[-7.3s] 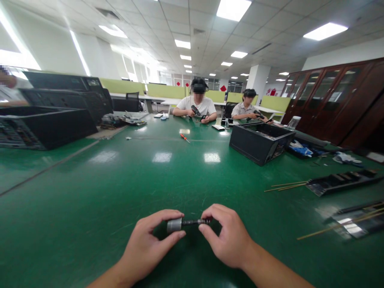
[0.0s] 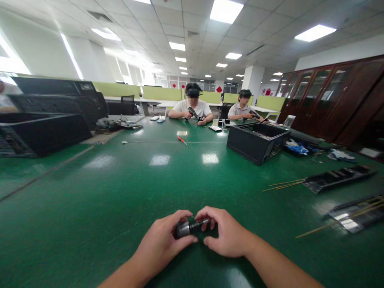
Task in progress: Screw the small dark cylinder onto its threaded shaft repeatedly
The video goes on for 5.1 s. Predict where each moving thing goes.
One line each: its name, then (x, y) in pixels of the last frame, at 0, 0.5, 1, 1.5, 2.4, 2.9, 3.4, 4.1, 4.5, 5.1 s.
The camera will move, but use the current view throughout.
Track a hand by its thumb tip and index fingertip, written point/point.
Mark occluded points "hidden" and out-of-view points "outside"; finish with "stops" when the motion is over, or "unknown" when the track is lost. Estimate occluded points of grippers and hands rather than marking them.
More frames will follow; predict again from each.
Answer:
small dark coiled cylinder: (195, 226) (202, 223) (202, 223) (202, 224) (203, 223) (202, 224) (202, 223) (202, 221) (203, 219) (204, 218)
left hand: (194, 238)/(193, 220) (191, 234)/(195, 222) (190, 233)/(193, 219) (191, 234)/(194, 220) (191, 234)/(193, 219) (190, 234)/(193, 219) (189, 232)/(192, 219) (187, 231)/(191, 216) (187, 229)/(189, 215) (186, 228)/(188, 214)
right hand: (208, 242)/(195, 222) (202, 232)/(196, 221) (198, 231)/(196, 228) (199, 230)/(197, 230) (199, 229)/(197, 231) (199, 230)/(197, 230) (200, 229)/(197, 230) (200, 227)/(199, 227) (202, 225)/(199, 224) (200, 222)/(200, 223)

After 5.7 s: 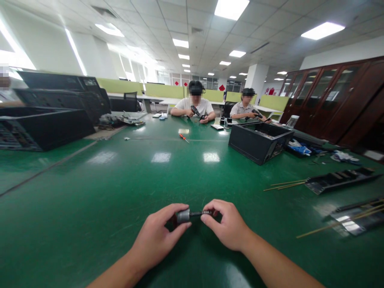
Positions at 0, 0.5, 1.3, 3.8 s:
left hand: (186, 223)/(188, 209) (186, 222)/(188, 208) (185, 221)/(186, 207) (177, 235)/(181, 211)

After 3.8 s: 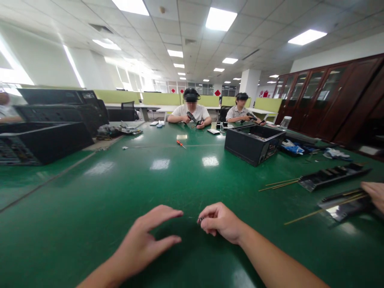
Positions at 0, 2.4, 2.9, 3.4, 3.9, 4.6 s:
right hand: (198, 226)/(198, 224) (195, 232)/(191, 231) (195, 236)/(190, 230) (199, 227)/(195, 213) (208, 231)/(201, 208) (202, 232)/(197, 225)

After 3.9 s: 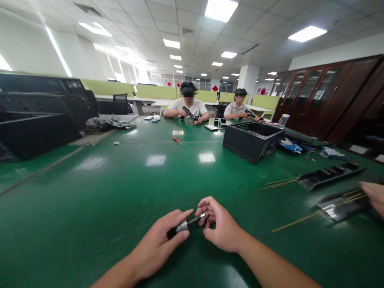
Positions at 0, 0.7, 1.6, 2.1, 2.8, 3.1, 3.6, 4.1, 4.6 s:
small dark coiled cylinder: (193, 221) (199, 228) (200, 228) (200, 227) (200, 227) (200, 225) (200, 224) (199, 221) (200, 219)
left hand: (189, 230)/(196, 213) (190, 236)/(194, 227) (191, 236)/(195, 226) (191, 235)/(194, 225) (190, 234)/(194, 224) (190, 233)/(194, 224) (189, 232)/(192, 221) (188, 229)/(191, 218) (187, 228)/(190, 216)
right hand: (207, 235)/(199, 211) (201, 237)/(195, 229) (199, 235)/(196, 233) (199, 234)/(197, 231) (198, 235)/(199, 231) (198, 232)/(199, 230) (198, 230)/(200, 229) (198, 227)/(200, 227) (199, 224)/(200, 225)

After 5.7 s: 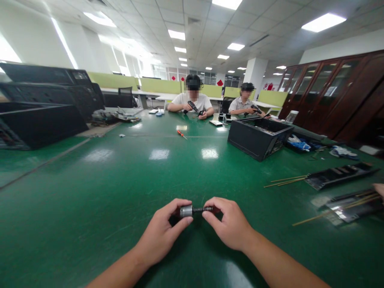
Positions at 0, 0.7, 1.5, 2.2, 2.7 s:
left hand: (190, 217)/(192, 206) (190, 217)/(191, 206) (189, 216)/(190, 205) (188, 216)/(189, 205) (186, 214)/(184, 204)

